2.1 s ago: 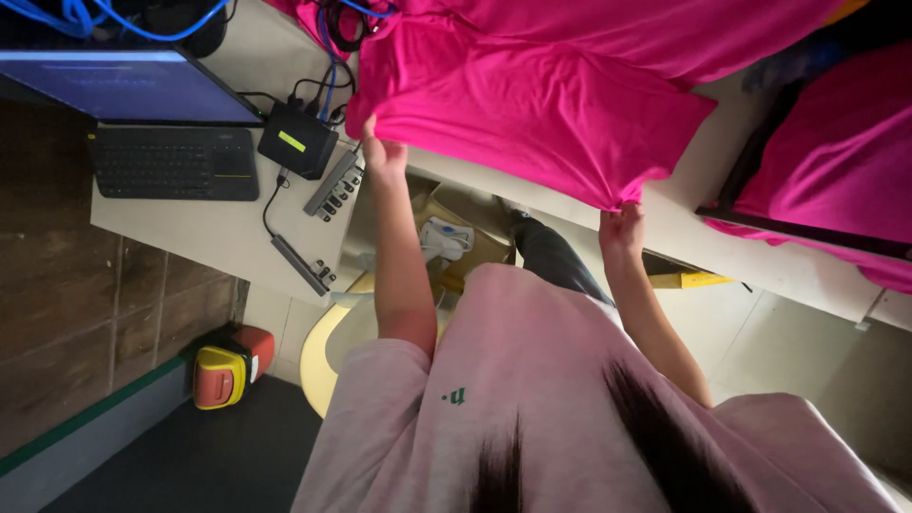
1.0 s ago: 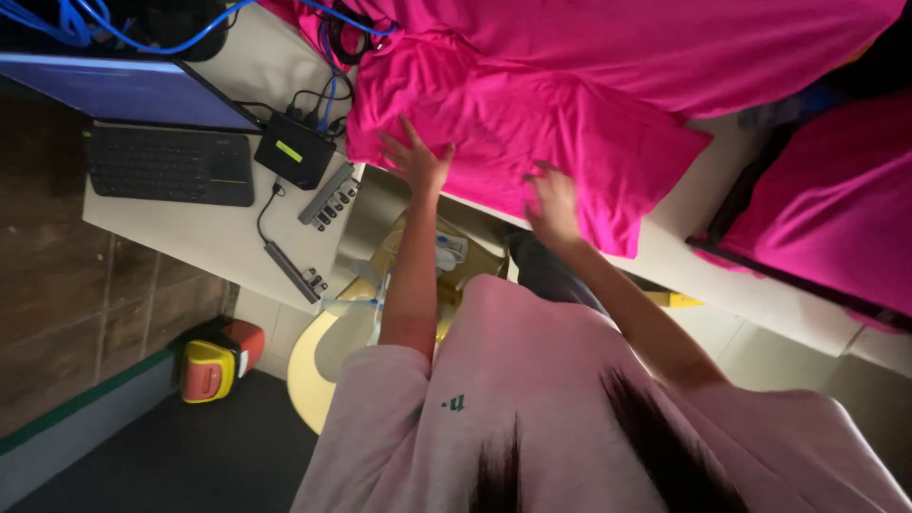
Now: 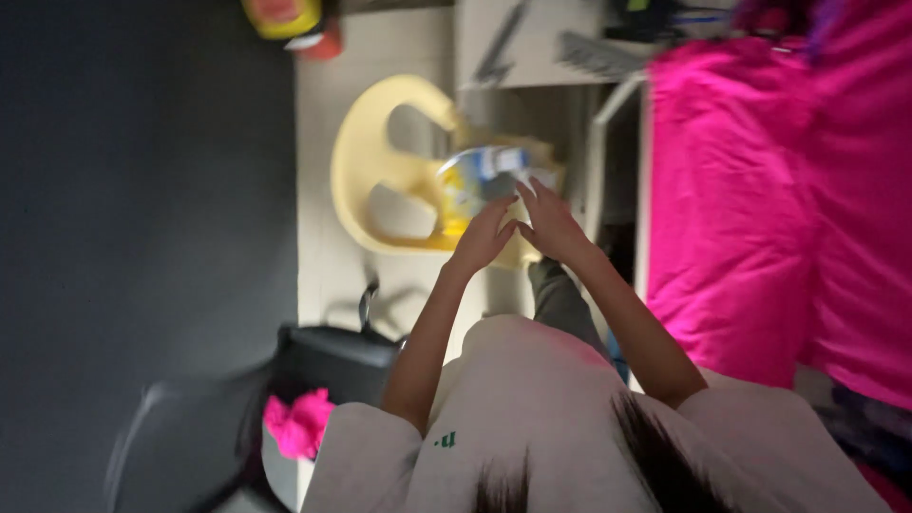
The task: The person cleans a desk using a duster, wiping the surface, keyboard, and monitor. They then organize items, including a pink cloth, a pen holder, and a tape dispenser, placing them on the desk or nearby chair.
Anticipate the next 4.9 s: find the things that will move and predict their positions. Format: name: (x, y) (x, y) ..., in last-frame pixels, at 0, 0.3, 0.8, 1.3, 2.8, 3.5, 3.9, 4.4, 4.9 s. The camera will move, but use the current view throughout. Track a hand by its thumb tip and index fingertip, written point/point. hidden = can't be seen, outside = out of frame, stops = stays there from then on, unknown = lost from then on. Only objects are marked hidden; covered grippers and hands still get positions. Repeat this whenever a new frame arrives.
pink cloth: (298, 423) (298, 423) (298, 423) (298, 423) (279, 404) outside outside outside outside
left hand: (515, 224)/(513, 198) (410, 306)/(398, 285) (346, 444)/(333, 435) (346, 501)/(334, 496) (320, 457)/(320, 453) outside outside outside outside
right hand: (519, 226)/(518, 183) (416, 312)/(394, 278) (355, 445)/(329, 434) (344, 504)/(324, 502) (302, 411)/(294, 410) outside outside outside outside

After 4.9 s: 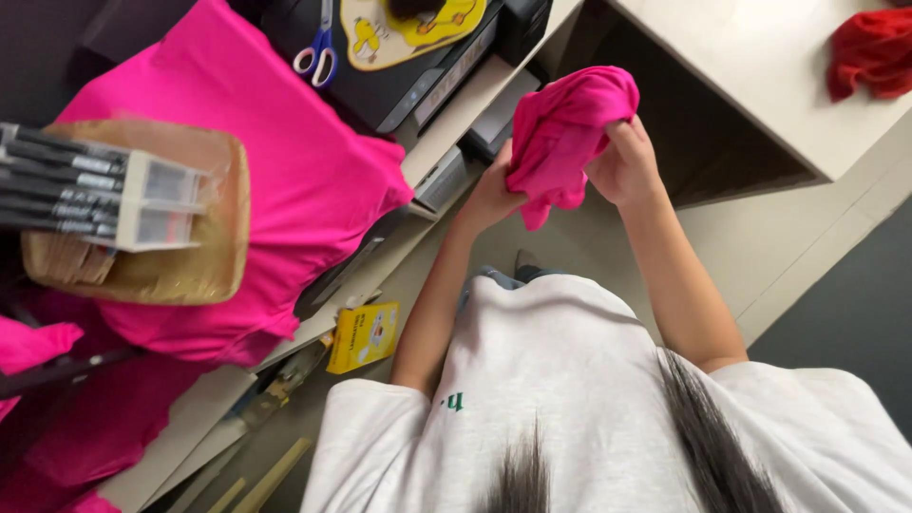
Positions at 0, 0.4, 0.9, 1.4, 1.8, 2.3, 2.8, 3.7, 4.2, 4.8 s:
pink cloth: (567, 135) (590, 92) outside outside stops
yellow banana mouse pad: (406, 26) (406, 26) (406, 26) (406, 26) (402, 1) (400, 9) (426, 3) (746, 7) (751, 8) (762, 5)
black computer mouse: (413, 6) (413, 6) (413, 6) (413, 6) (348, 6) (380, 14) (403, 7) outside outside outside
left hand: (537, 194)/(525, 134) (546, 91)/(559, 81) outside outside (380, 6)/(345, 3) outside/(359, 9) outside outside outside outside
right hand: (606, 119)/(588, 93) (650, 75)/(646, 54) outside outside outside outside outside outside outside outside

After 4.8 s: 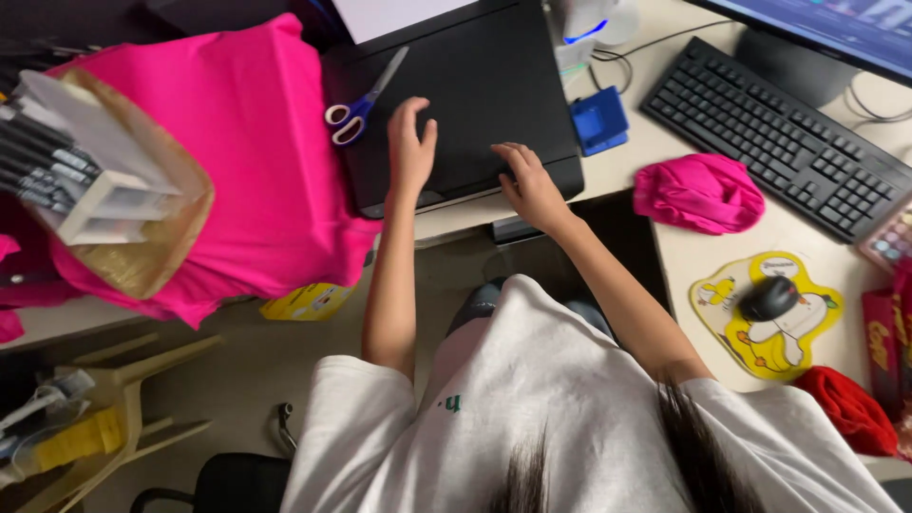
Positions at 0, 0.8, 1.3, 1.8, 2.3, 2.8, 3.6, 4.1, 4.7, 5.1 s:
blue-handled scissors: (362, 104) (522, 133) (732, 265) (733, 296) (726, 299) stops
fluffy orange duster: outside outside outside outside outside (694, 149) (389, 132) (477, 228) outside outside
left hand: (436, 124)/(429, 104) (523, 125)/(523, 119) (698, 253)/(704, 244) (726, 312)/(724, 294) (815, 334)/(817, 330) (685, 227)/(689, 214) (420, 249)/(426, 243) (460, 243)/(444, 228) (699, 254)/(711, 241) (708, 239)/(717, 224)
right hand: (505, 180)/(496, 149) (514, 166)/(536, 121) (683, 283)/(741, 265) (843, 343)/(899, 338) outside (747, 252)/(766, 224) (456, 172)/(456, 157) (567, 252)/(548, 235) (876, 377)/(909, 365) (911, 379)/outside

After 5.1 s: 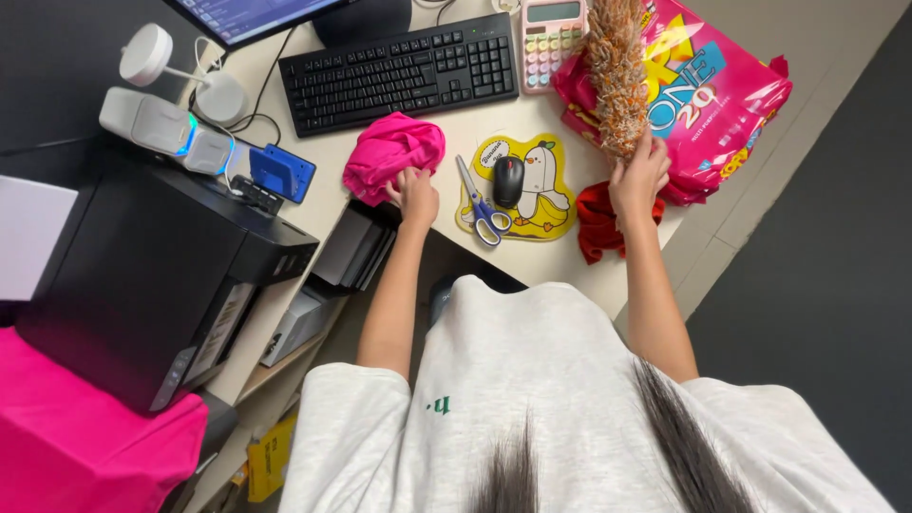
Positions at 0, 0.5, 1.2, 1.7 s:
pink cloth: (393, 155) (410, 199) (268, 297) (174, 357)
fluffy orange duster: (618, 74) (624, 130) stops
left hand: (430, 189)/(427, 173) (381, 193)/(386, 180) (174, 361)/(153, 359) (86, 478)/(70, 477)
right hand: (620, 169)/(648, 128) (425, 205)/(395, 160) (312, 251)/(285, 242) (239, 231)/(200, 229)

